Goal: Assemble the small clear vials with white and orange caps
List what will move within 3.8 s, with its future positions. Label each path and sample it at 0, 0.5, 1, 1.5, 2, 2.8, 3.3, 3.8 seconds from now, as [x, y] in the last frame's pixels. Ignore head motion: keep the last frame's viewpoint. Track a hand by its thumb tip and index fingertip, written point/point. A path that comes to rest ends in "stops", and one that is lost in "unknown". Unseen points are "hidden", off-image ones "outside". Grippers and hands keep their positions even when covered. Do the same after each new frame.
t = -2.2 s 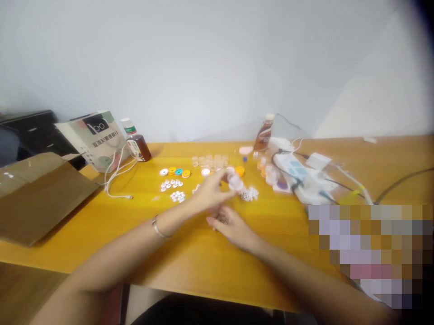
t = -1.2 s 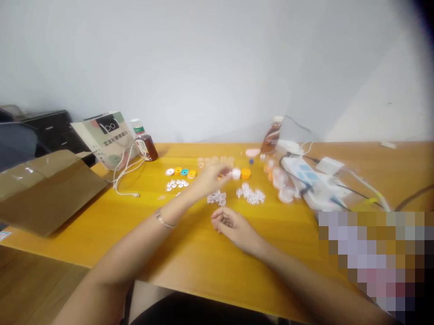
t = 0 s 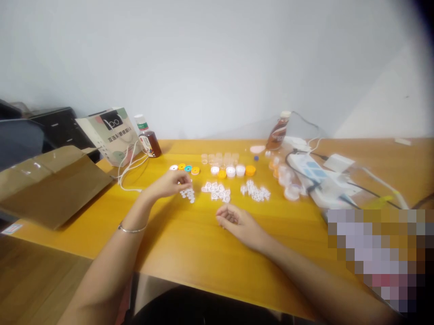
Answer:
small white disc: [189, 185] [208, 211] [208, 211] [208, 211] hidden hidden hidden hidden
large white disc with centre hole: [174, 167] [174, 167] [174, 168] [206, 203] [206, 211] stops
left hand: [189, 186]/[190, 187] [191, 177]/[190, 179] [177, 170]/[174, 167] [203, 210]/[210, 198] [201, 205]/[208, 194] [161, 195]/[162, 195] [162, 195]/[160, 196] [163, 192]/[162, 192]

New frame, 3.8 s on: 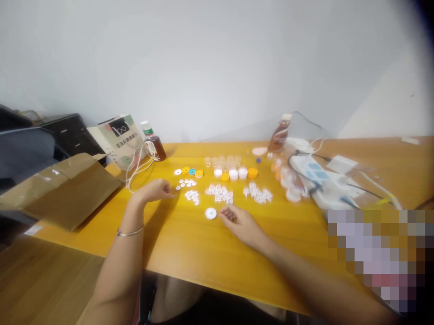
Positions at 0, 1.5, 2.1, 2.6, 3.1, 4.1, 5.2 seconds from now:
left hand: [170, 195]/[169, 195] [218, 217]/[222, 215] [215, 214]/[218, 213] [211, 213]/[212, 212] [213, 214]/[215, 214] [213, 214]/[217, 214] [208, 219]/[216, 217]
right hand: [221, 216]/[221, 219] [220, 214]/[222, 217] [220, 213]/[219, 214] [219, 221]/[217, 209] [216, 218]/[214, 212] stops

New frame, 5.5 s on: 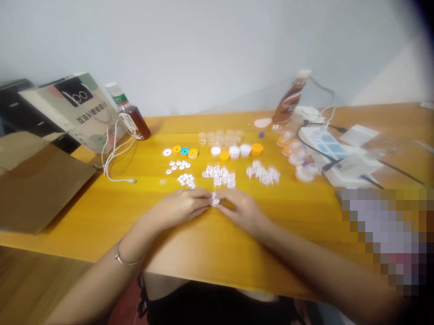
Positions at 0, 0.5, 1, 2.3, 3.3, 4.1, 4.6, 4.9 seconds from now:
large white disc with centre hole: [215, 200] [215, 202] [214, 202] [216, 209] [218, 210] [220, 211] [221, 208] [222, 201]
left hand: [208, 207]/[216, 204] [211, 209]/[214, 207] [203, 205]/[211, 203] [183, 189]/[183, 192] [214, 211]/[216, 213] [219, 212]/[217, 210] [210, 202]/[215, 197] [183, 182]/[187, 181]
right hand: [218, 204]/[214, 202] [216, 206]/[213, 206] [217, 207]/[213, 207] [219, 215]/[217, 208] [218, 215]/[223, 210] [218, 217]/[219, 210] [223, 204]/[222, 199] [225, 204]/[223, 193]

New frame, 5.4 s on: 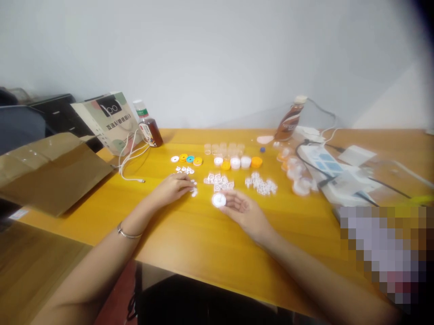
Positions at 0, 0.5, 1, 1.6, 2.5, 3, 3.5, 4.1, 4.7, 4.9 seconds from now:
large white disc with centre hole: [218, 200] [220, 198] [218, 202] [218, 203] [218, 201] [222, 200] [224, 196] [227, 192] [229, 194] [229, 196]
orange cap: [226, 165] [226, 165] [226, 165] [226, 165] [226, 165] [227, 165] [218, 172] [220, 184] [226, 190] [226, 191]
left hand: [192, 188]/[197, 188] [195, 189]/[197, 187] [206, 209]/[216, 209] [205, 209]/[218, 210] [210, 185]/[211, 182] [226, 166]/[225, 169] [211, 173]/[211, 173] [214, 189]/[221, 178] [223, 198]/[232, 186] [222, 199]/[233, 187]
right hand: [220, 207]/[221, 194] [221, 206]/[222, 192] [219, 210]/[219, 197] [219, 210]/[219, 197] [219, 208]/[219, 195] [221, 208]/[223, 194] [223, 204]/[225, 190] stops

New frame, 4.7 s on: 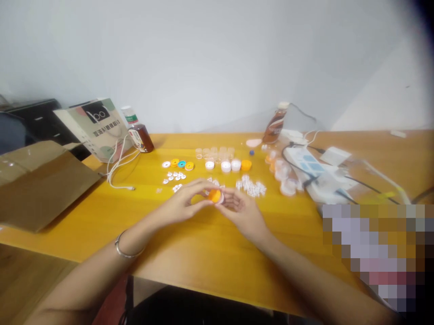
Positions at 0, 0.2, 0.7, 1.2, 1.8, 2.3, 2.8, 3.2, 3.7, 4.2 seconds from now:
large white disc with centre hole: [219, 199] [219, 200] [217, 204] [214, 208] [212, 205] [211, 209] stops
orange cap: [214, 195] [215, 196] [214, 202] [212, 207] [209, 202] stops
left hand: [212, 203]/[222, 191] [212, 204]/[222, 191] [208, 206]/[222, 197] [209, 211]/[219, 202] [209, 208]/[217, 199] [206, 209]/[216, 200] stops
right hand: [216, 204]/[217, 192] [216, 206]/[216, 192] [214, 209]/[213, 198] [212, 213]/[210, 202] [211, 211]/[210, 199] [210, 213]/[211, 203] [212, 213]/[212, 203] [210, 213]/[213, 204] [212, 210]/[216, 202] [211, 212]/[208, 203]

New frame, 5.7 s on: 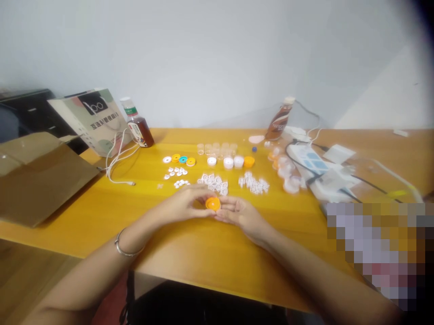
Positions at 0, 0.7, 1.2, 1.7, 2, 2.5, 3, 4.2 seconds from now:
orange cap: [213, 204] [215, 213] stops
small white plastic ring insert: hidden hidden [208, 190] [211, 196] [210, 196] [209, 191] [207, 190] [214, 200]
small white plastic stem: hidden [241, 182] [238, 183] [228, 189] [226, 191] [221, 200] [221, 200] [218, 207]
left hand: [215, 213]/[219, 202] [218, 226]/[220, 210] [210, 193]/[212, 194] [213, 203]/[209, 201] [213, 201]/[209, 196] [206, 196]/[210, 196] [206, 190]/[211, 185] [212, 202]/[219, 196]
right hand: [217, 212]/[213, 200] [241, 184]/[244, 178] [239, 185]/[239, 188] [227, 192]/[227, 192] [225, 195]/[230, 184] [222, 197]/[223, 198] [222, 197]/[222, 201] [217, 203]/[218, 210]

